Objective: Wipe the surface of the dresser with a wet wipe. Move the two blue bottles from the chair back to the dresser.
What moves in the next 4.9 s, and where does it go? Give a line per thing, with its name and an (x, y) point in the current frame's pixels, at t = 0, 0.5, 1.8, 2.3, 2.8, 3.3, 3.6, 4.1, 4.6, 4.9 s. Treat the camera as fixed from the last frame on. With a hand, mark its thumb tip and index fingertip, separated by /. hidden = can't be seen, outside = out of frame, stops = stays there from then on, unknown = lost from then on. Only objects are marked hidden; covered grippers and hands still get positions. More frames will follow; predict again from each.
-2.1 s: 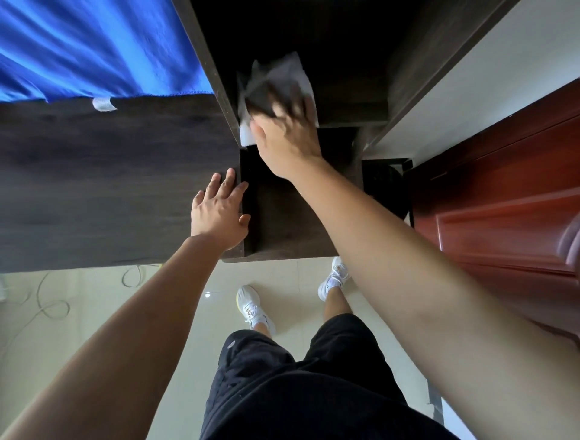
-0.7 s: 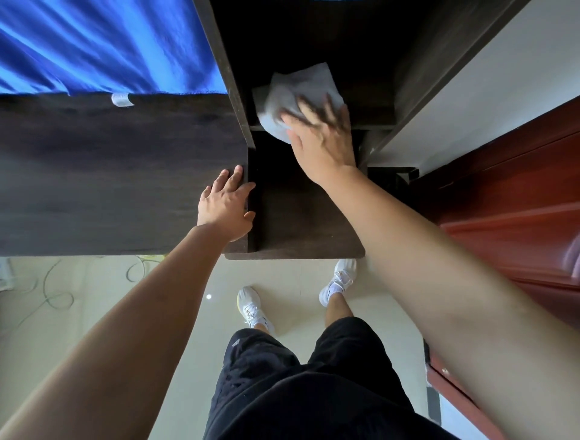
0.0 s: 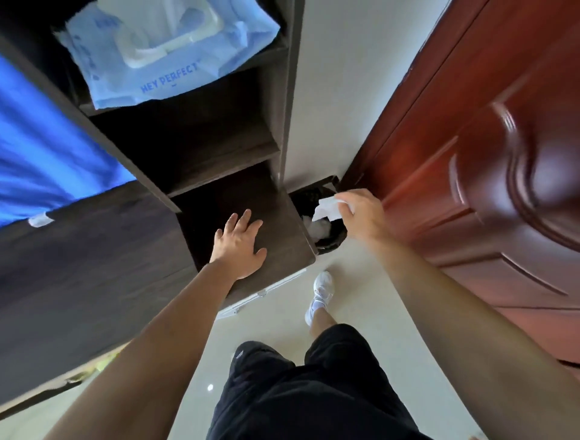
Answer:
white wet wipe: (330, 209) (340, 196) hidden hidden hidden hidden hidden hidden hidden hidden
left hand: (264, 248)/(258, 218) (304, 232)/(296, 210) outside unknown
right hand: (345, 205)/(338, 198) (344, 198)/(343, 192) outside unknown

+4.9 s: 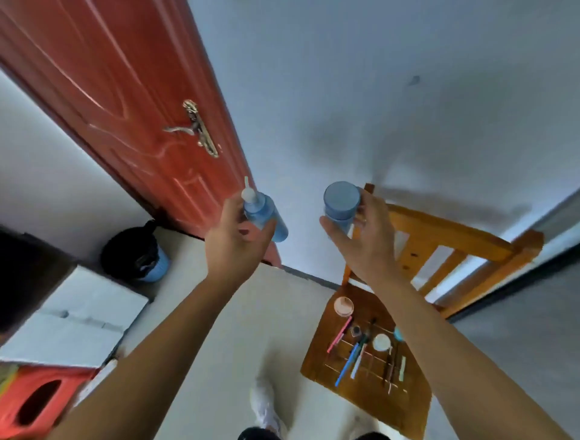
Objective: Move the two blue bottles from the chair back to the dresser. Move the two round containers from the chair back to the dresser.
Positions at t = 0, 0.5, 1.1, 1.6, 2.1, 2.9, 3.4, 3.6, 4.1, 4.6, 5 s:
blue pump bottle: (264, 214) outside outside outside outside outside outside stops
blue capped bottle: (341, 205) outside outside outside outside outside outside stops
left hand: (273, 221)/(249, 196) outside outside outside outside outside outside outside outside outside (79, 360)/(73, 298)
right hand: (322, 220)/(348, 188) outside outside outside outside outside outside outside outside outside (146, 416)/(179, 406)

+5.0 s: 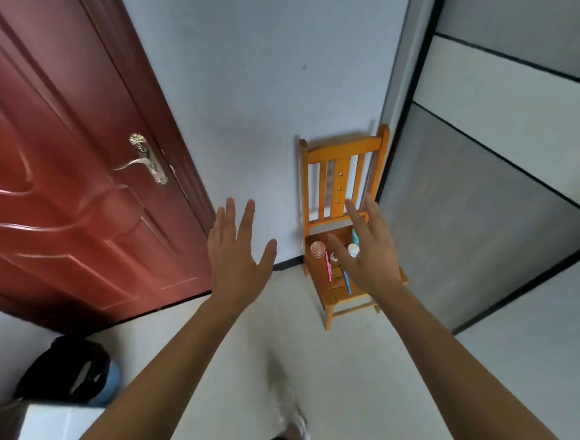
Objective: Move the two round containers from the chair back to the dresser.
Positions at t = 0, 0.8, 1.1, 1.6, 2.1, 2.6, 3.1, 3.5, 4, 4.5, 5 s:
round jar with rose-gold lid: (317, 249) (317, 249) (317, 249) (317, 249) (320, 238) (280, 162) (143, 239) hidden hidden hidden hidden
round teal container: (355, 237) (355, 237) (355, 237) (355, 237) (357, 230) (331, 151) (212, 172) outside hidden hidden outside
left hand: (273, 239)/(249, 201) (332, 188)/(325, 175) (332, 216)/(324, 208) (327, 250)/(318, 239) (328, 239)/(316, 229) (292, 159)/(272, 146) (175, 221)/(119, 219) unknown
right hand: (331, 234)/(350, 198) (362, 176)/(366, 171) (354, 217)/(358, 201) (353, 239)/(355, 226) (352, 234)/(354, 220) (324, 159)/(327, 139) (210, 196)/(191, 158) outside unknown

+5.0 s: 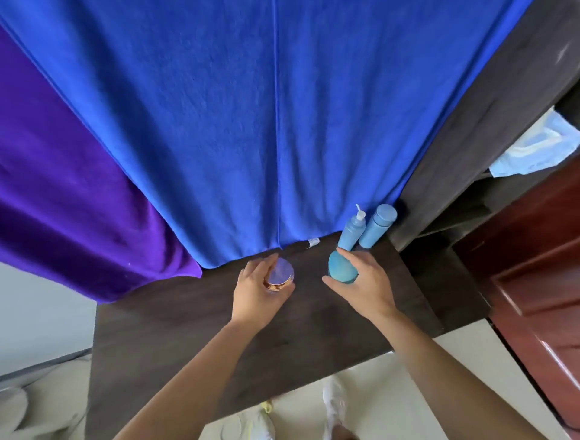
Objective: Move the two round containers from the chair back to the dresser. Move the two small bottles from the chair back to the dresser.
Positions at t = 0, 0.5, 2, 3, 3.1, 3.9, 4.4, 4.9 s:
round jar with rose-gold lid: (278, 273) (293, 263) hidden hidden hidden hidden hidden hidden
round teal container: (343, 266) (322, 250) hidden hidden hidden hidden hidden hidden
left hand: (294, 283)/(277, 256) (303, 271)/(289, 249) unknown
right hand: (324, 280)/(336, 249) (315, 265)/(323, 244) unknown

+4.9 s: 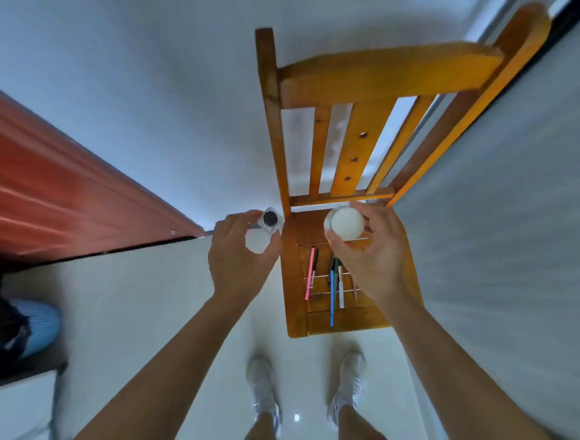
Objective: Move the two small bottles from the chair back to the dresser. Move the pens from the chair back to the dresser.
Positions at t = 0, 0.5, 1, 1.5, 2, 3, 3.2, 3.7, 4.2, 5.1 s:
small clear bottle with black cap: (270, 220) hidden hidden hidden hidden outside outside outside hidden hidden
small white bottle: (345, 223) hidden hidden hidden hidden outside outside hidden hidden hidden

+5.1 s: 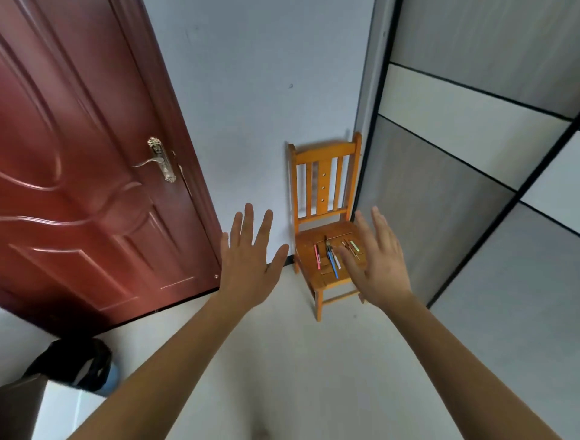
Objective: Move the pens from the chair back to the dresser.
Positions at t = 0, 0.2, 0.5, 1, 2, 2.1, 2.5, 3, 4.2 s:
pink and black pens: (317, 256) (317, 256) (317, 256) (317, 256) (322, 257) (323, 257) (320, 254) (312, 230) outside
black and brown pens: (349, 250) (349, 250) (349, 250) (349, 250) (339, 251) (339, 251) (341, 251) (340, 231) (57, 346)
left hand: (283, 244)/(267, 211) (302, 218)/(289, 193) (315, 176)/(302, 164) (331, 197)/(319, 193) (323, 257)/(319, 258) (323, 258)/(320, 258) (321, 256)/(319, 256) (314, 232)/(314, 231) outside
right hand: (342, 246)/(359, 211) (347, 222)/(362, 196) (353, 177)/(367, 157) (356, 197)/(363, 186) (342, 251)/(343, 252) (341, 253)/(342, 255) (340, 255)/(343, 256) (339, 234)/(341, 236) (83, 354)/(100, 351)

